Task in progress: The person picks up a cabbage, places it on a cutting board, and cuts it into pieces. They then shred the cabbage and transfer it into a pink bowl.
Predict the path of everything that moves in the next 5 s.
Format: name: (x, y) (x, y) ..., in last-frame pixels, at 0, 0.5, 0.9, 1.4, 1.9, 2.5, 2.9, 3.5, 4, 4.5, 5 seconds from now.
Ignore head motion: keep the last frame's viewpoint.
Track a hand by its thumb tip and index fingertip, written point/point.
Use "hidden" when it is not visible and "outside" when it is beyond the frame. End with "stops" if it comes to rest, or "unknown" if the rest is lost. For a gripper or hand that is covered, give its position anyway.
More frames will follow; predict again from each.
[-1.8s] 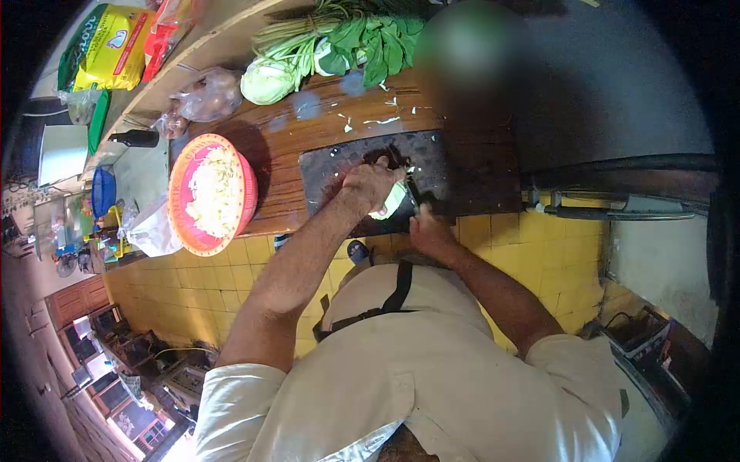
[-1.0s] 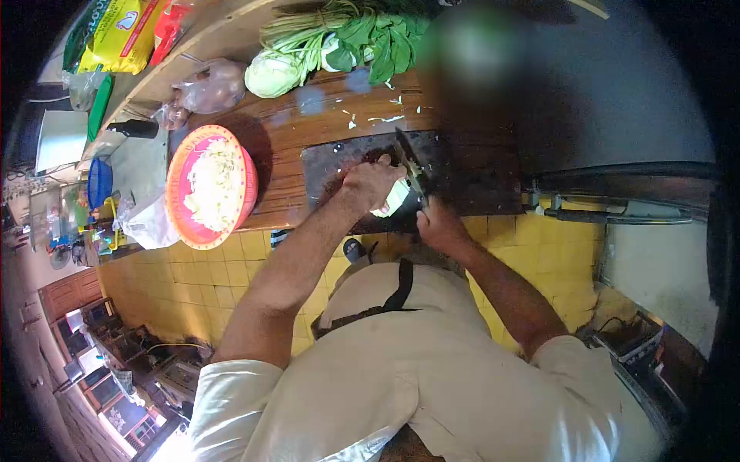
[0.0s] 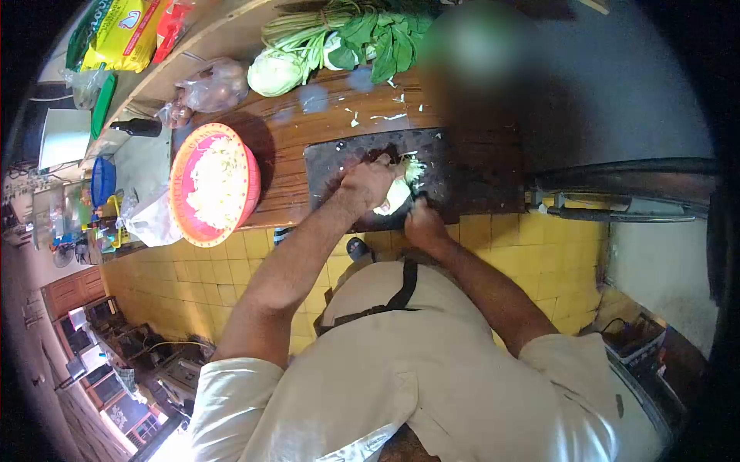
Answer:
left hand: (382, 205)/(398, 174) (382, 206)/(396, 176) (382, 205)/(392, 175) (379, 207)/(394, 174) (375, 207)/(387, 174) (375, 207)/(386, 174) (376, 207)/(384, 176) stops

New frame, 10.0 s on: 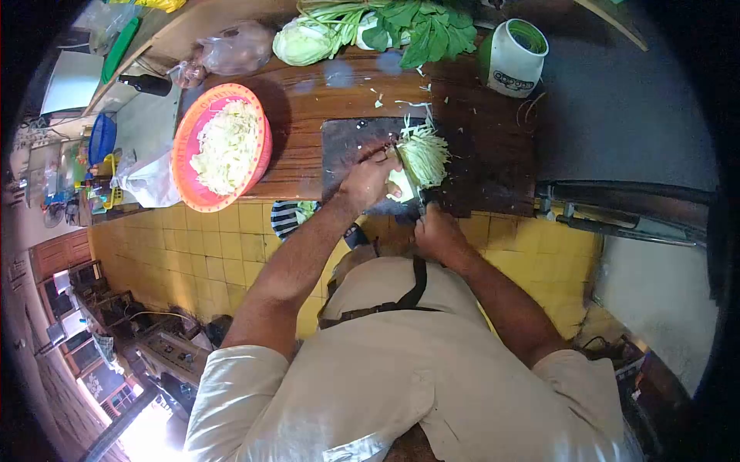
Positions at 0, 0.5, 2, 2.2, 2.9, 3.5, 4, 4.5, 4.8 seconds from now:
pale green cabbage wedge: (400, 184) (400, 183) (397, 183) (398, 182) (397, 183) (397, 187) (374, 186) (382, 185) (382, 185)
left hand: (395, 192)/(396, 168) (396, 192)/(396, 171) (396, 195)/(393, 169) (395, 191)/(393, 166) (395, 191)/(390, 169) (385, 191)/(401, 171) (377, 192)/(372, 158) (367, 194)/(380, 176) (371, 195)/(382, 178)
right hand: (420, 219)/(428, 210) (416, 207)/(423, 201) (420, 209)/(425, 204) (420, 206)/(431, 195) (418, 212)/(425, 206) (416, 206)/(427, 203) (419, 211)/(429, 200) (415, 215)/(424, 205) (413, 214)/(422, 201)

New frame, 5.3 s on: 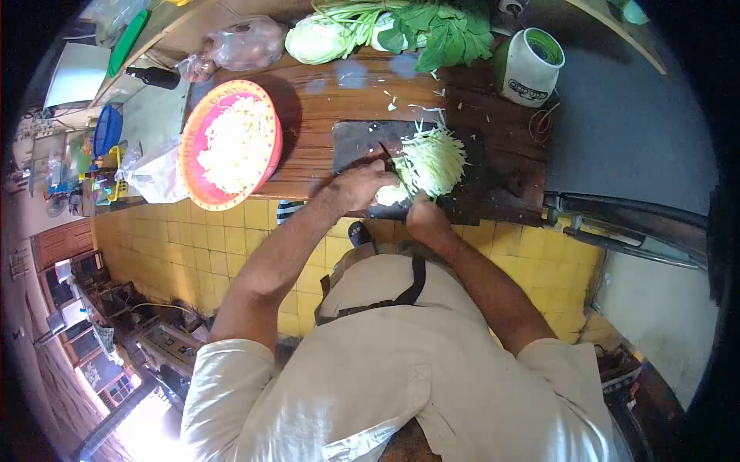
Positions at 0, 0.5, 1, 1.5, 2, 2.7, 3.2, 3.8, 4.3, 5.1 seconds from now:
kitchen knife: (399, 174) (401, 169) (400, 182) (391, 175) (391, 177) (390, 182) (382, 177) (381, 178) (381, 181) (377, 175)
left hand: (374, 200)/(397, 182) (372, 200)/(393, 186) (376, 198)/(392, 184) (375, 198)/(387, 184) (374, 199)/(383, 182) (373, 199)/(379, 184) (374, 200)/(381, 182) (372, 200)/(375, 184) (371, 197)/(373, 182) (370, 196)/(370, 189)
right hand: (411, 209)/(419, 201) (412, 207)/(420, 200) (413, 219)/(421, 210) (407, 207)/(415, 202) (409, 211)/(416, 200) (407, 218)/(413, 208) (402, 210)/(411, 200) (401, 213)/(408, 206) (398, 217)/(403, 211) (397, 210)/(402, 201)

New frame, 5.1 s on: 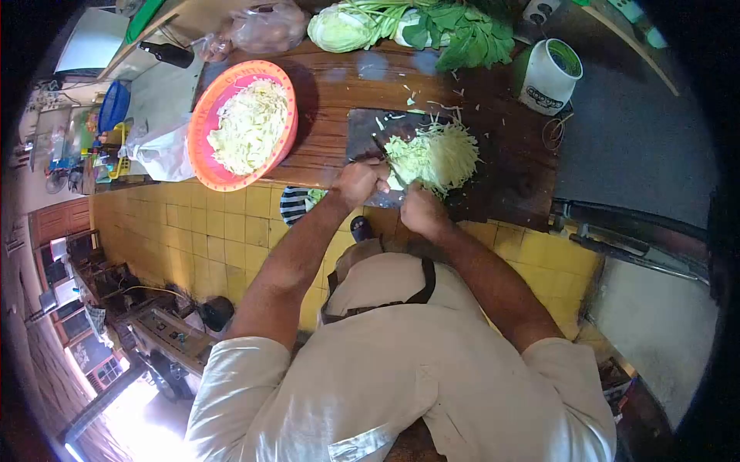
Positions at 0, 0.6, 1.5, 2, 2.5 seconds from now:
kitchen knife: (392, 167) (392, 174) (383, 169) (379, 170) (370, 165)
pale green cabbage wedge: (393, 181) (388, 180) (381, 175) (374, 174) (367, 172)
left hand: (384, 187)/(385, 180) (377, 186)/(378, 180) (375, 183)/(373, 176) (363, 184)/(367, 179) (359, 187)/(362, 182)
right hand: (410, 204)/(415, 196) (409, 207)/(415, 202) (404, 206)/(410, 195) (399, 207)/(405, 198) (393, 211)/(402, 200)

